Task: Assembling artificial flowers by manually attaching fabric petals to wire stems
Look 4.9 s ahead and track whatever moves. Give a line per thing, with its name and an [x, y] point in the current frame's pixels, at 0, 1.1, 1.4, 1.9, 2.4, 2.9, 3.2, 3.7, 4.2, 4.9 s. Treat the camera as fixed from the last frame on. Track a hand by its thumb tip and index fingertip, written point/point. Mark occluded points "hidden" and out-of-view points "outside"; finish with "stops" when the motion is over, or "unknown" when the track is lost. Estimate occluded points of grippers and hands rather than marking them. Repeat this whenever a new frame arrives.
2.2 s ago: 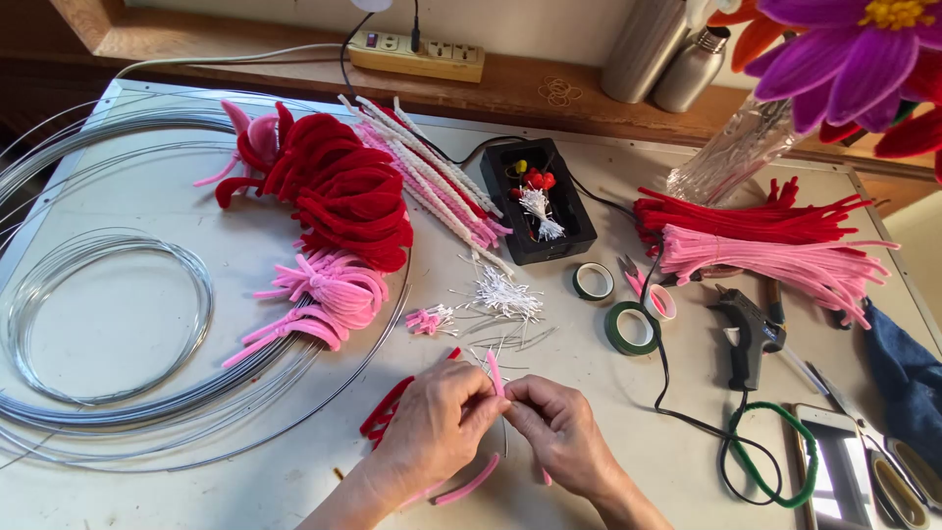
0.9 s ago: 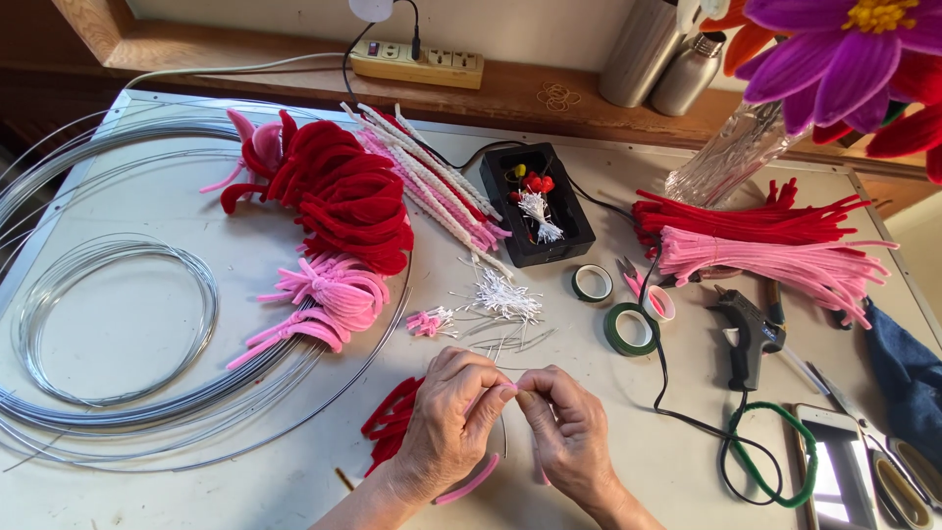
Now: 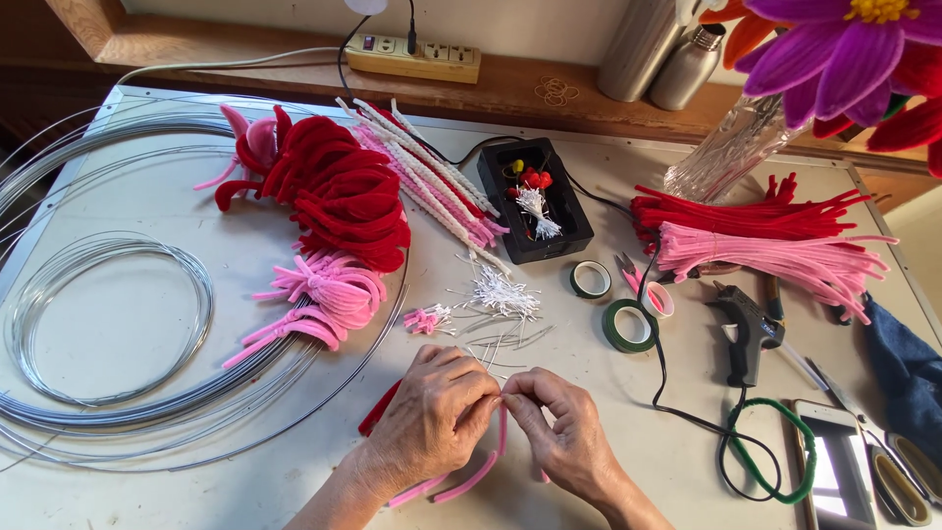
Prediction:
pink pipe cleaner flower center with white stamens: [502, 403] [512, 379] [511, 414] [521, 398] [508, 391] [507, 407] [515, 386] [515, 420] [518, 400] [502, 394]
left hand: [492, 392]/[490, 403] [501, 393]/[495, 404] [499, 420]/[492, 427] [518, 406]/[514, 412] [498, 386]/[499, 396] [505, 398]/[502, 406] [501, 395]/[494, 409] [506, 425]/[503, 433] [513, 402]/[508, 413] [497, 393]/[490, 399]
right hand: [507, 397]/[505, 403] [512, 391]/[518, 401] [506, 434]/[498, 389] [522, 407]/[520, 400] [537, 373]/[527, 359] [510, 408]/[505, 385] [513, 397]/[523, 404] [519, 446]/[503, 392] [514, 409]/[513, 405] [501, 423]/[510, 357]

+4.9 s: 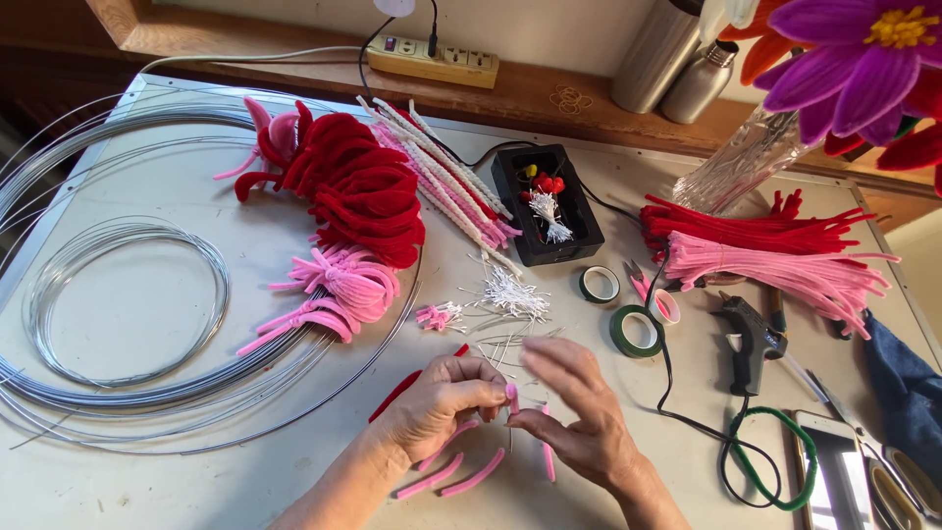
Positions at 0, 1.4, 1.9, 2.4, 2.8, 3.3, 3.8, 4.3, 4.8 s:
pink pipe cleaner flower center with white stamens: [512, 395] [531, 431] [534, 405] [532, 384] [516, 375] [527, 380] [452, 311] [434, 308] [425, 306]
left hand: [507, 393]/[500, 399] [517, 431]/[511, 435] [521, 409]/[517, 419] [509, 392]/[515, 394] [510, 380]/[507, 394] [518, 387]/[512, 401] [449, 319]/[449, 320] [409, 317]/[419, 308] [482, 418]/[475, 413]
right hand: [512, 422]/[525, 358] [537, 436]/[518, 416] [530, 410]/[531, 404] [528, 394]/[529, 400] [534, 399]/[530, 354] [522, 387]/[522, 394] [531, 376]/[526, 366] [522, 385]/[520, 380] [546, 386]/[538, 381]

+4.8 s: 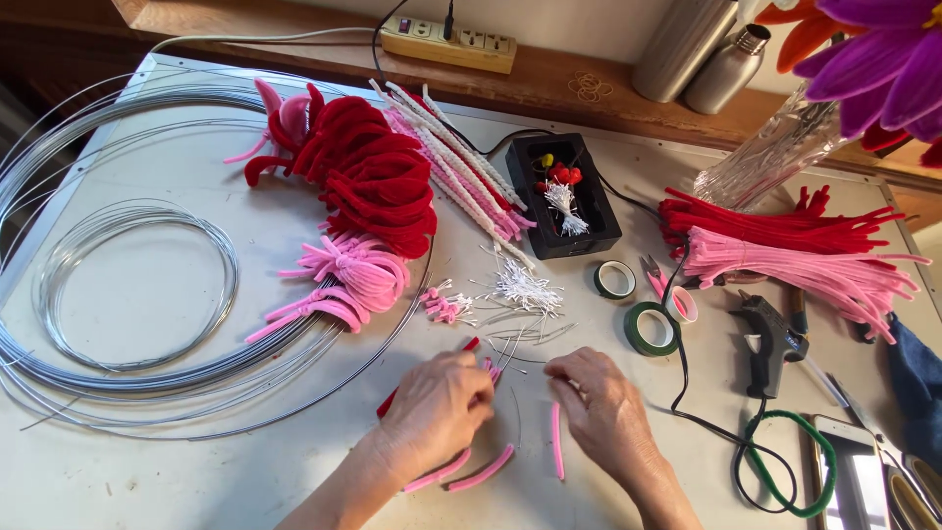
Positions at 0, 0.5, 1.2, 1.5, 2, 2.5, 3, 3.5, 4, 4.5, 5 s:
small bunch of white stamens: hidden hidden hidden hidden hidden hidden hidden hidden [528, 299] [550, 338] [546, 358]
short thin wire: hidden hidden hidden [505, 324] [580, 320] [585, 323] [578, 326] [581, 326] [562, 344] [545, 361] [544, 364]
left hand: [491, 412]/[483, 406] [495, 399]/[486, 369] [477, 400]/[470, 381] [477, 406]/[465, 389] [488, 394]/[472, 384] [507, 285]/[508, 295] [492, 267]/[497, 256] [466, 254]/[475, 253] [526, 315]/[526, 290] [531, 348]/[527, 331] [534, 363]/[536, 346]
right hand: [556, 381]/[548, 376] [526, 388]/[531, 378] [485, 343]/[499, 343] [507, 320]/[507, 330] [594, 313]/[597, 296] [593, 326]/[596, 319] [587, 329]/[589, 325] [591, 330]/[591, 327] [574, 345]/[575, 342] [565, 347]/[563, 344] [565, 353]/[559, 348]

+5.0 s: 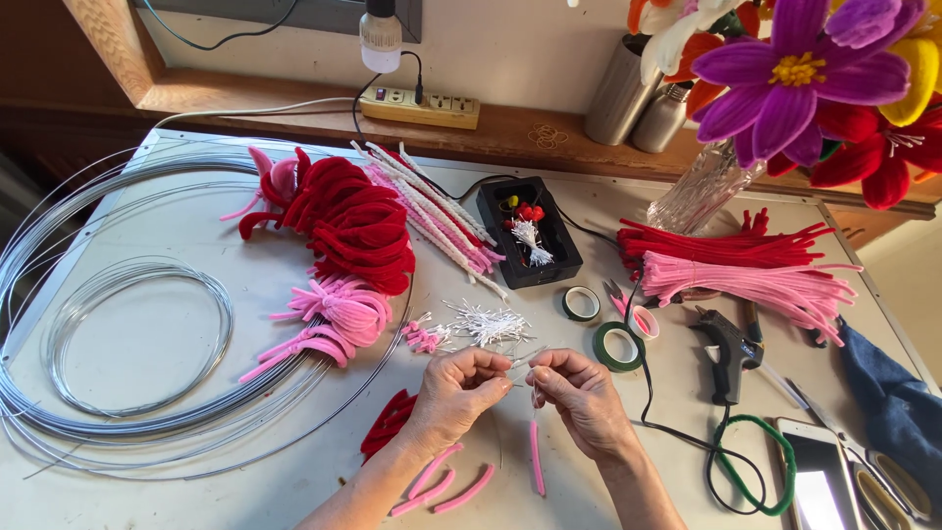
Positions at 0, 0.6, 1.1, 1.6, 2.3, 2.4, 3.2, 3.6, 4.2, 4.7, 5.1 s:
short pink pipe cleaner piece: [467, 493] [467, 493] [467, 493] [467, 493] [467, 493] [467, 493] [499, 421] [492, 432] [500, 391] stops
small bunch of white stamens: [521, 378] [534, 379] [525, 390] [523, 412] [519, 395] [517, 397] [501, 406] [492, 412] [489, 399] [488, 396] [488, 390]
left hand: [509, 384]/[511, 368] [515, 369]/[526, 354] [525, 394]/[533, 400] [518, 415]/[511, 430] [495, 402]/[490, 415] [470, 389]/[472, 395] [505, 418]/[490, 439] [505, 413]/[485, 409] [506, 406]/[505, 410] [498, 405]/[501, 395] [498, 400]/[500, 398]
right hand: [538, 373]/[533, 369] [542, 379]/[542, 380] [534, 387]/[532, 386] [521, 429]/[508, 401] [524, 394]/[528, 397] [539, 380]/[537, 382] [553, 372]/[549, 378] [511, 406]/[506, 409] [521, 399]/[518, 401] stops

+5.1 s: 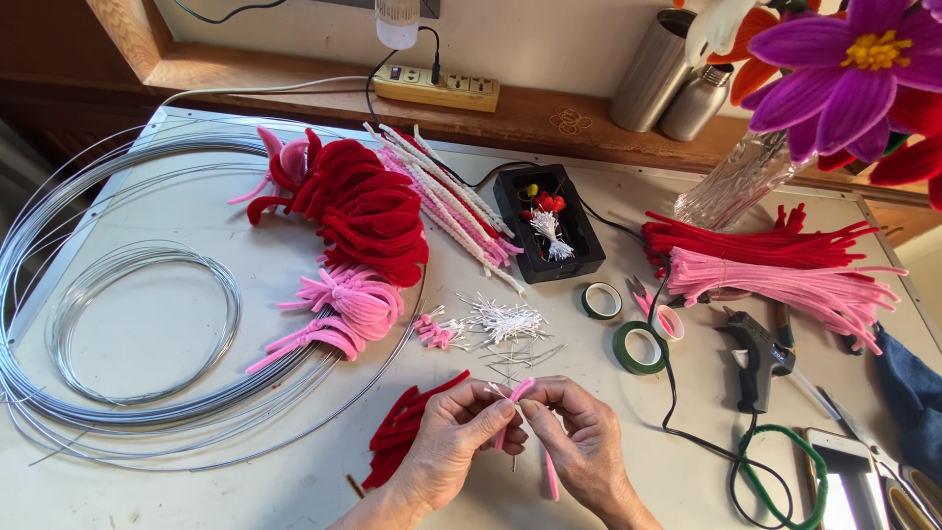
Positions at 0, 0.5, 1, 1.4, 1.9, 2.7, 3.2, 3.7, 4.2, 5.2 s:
short pink pipe cleaner piece: [511, 402] [506, 404] [511, 407] [518, 397] [524, 395] [515, 399] [490, 426] [505, 415] [515, 414] hidden
small bunch of white stamens: [502, 395] [500, 393] [504, 399] [505, 394] [505, 402] [499, 395] [498, 391] [514, 413] [518, 436] hidden
left hand: [512, 405]/[513, 402] [507, 401]/[508, 412] [517, 409]/[516, 417] [515, 413]/[518, 415] [517, 415]/[514, 413] [508, 403]/[506, 417] [493, 396]/[503, 405] [506, 413]/[508, 422] [518, 424]/[504, 441] [497, 421]/[488, 433]
right hand: [529, 407]/[526, 406] [514, 412]/[509, 399] [524, 406]/[521, 407] [525, 405]/[519, 398] [521, 410]/[517, 410] [516, 413]/[509, 399] [535, 423]/[505, 398] [541, 397]/[524, 367] [515, 416]/[512, 424] [507, 422]/[505, 418]

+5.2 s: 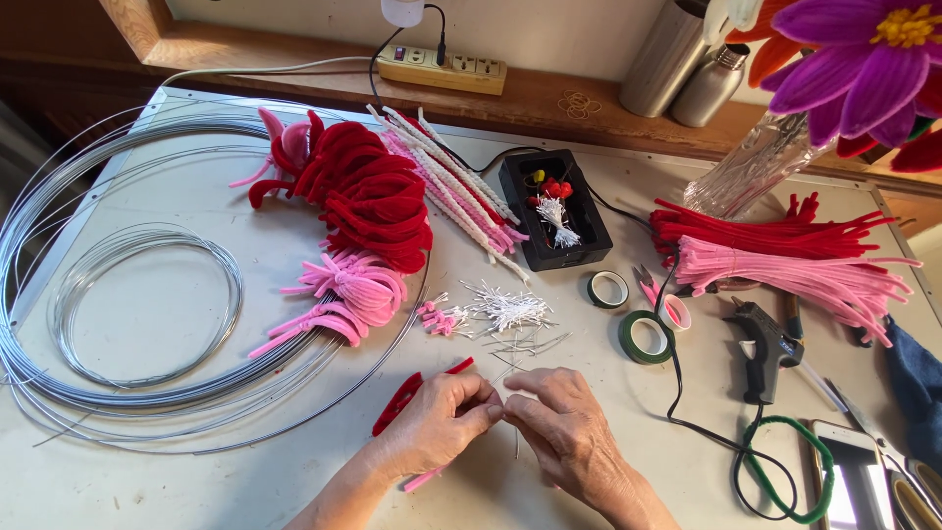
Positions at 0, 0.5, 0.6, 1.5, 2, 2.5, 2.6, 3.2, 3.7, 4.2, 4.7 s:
short pink pipe cleaner piece: hidden hidden hidden [511, 412] [509, 390] [513, 407] [508, 417] [518, 413] [526, 396] [518, 393] [524, 425]
left hand: [502, 411]/[493, 423] [502, 410]/[490, 423] [503, 413]/[485, 426] [507, 410]/[504, 422] [506, 396]/[505, 392] [532, 461]/[516, 352] [529, 441]/[537, 377] [511, 410]/[503, 417] [508, 409]/[505, 420] [505, 406]/[505, 417] [517, 446]/[512, 452]
right hand: [512, 412]/[510, 408] [519, 411]/[505, 407] [513, 414]/[509, 415] [522, 409]/[520, 416] [518, 409]/[508, 398] [522, 412]/[529, 427] [513, 420]/[524, 436] [528, 416]/[532, 431] [532, 401]/[521, 404] [523, 414]/[516, 409] [533, 428]/[523, 416]

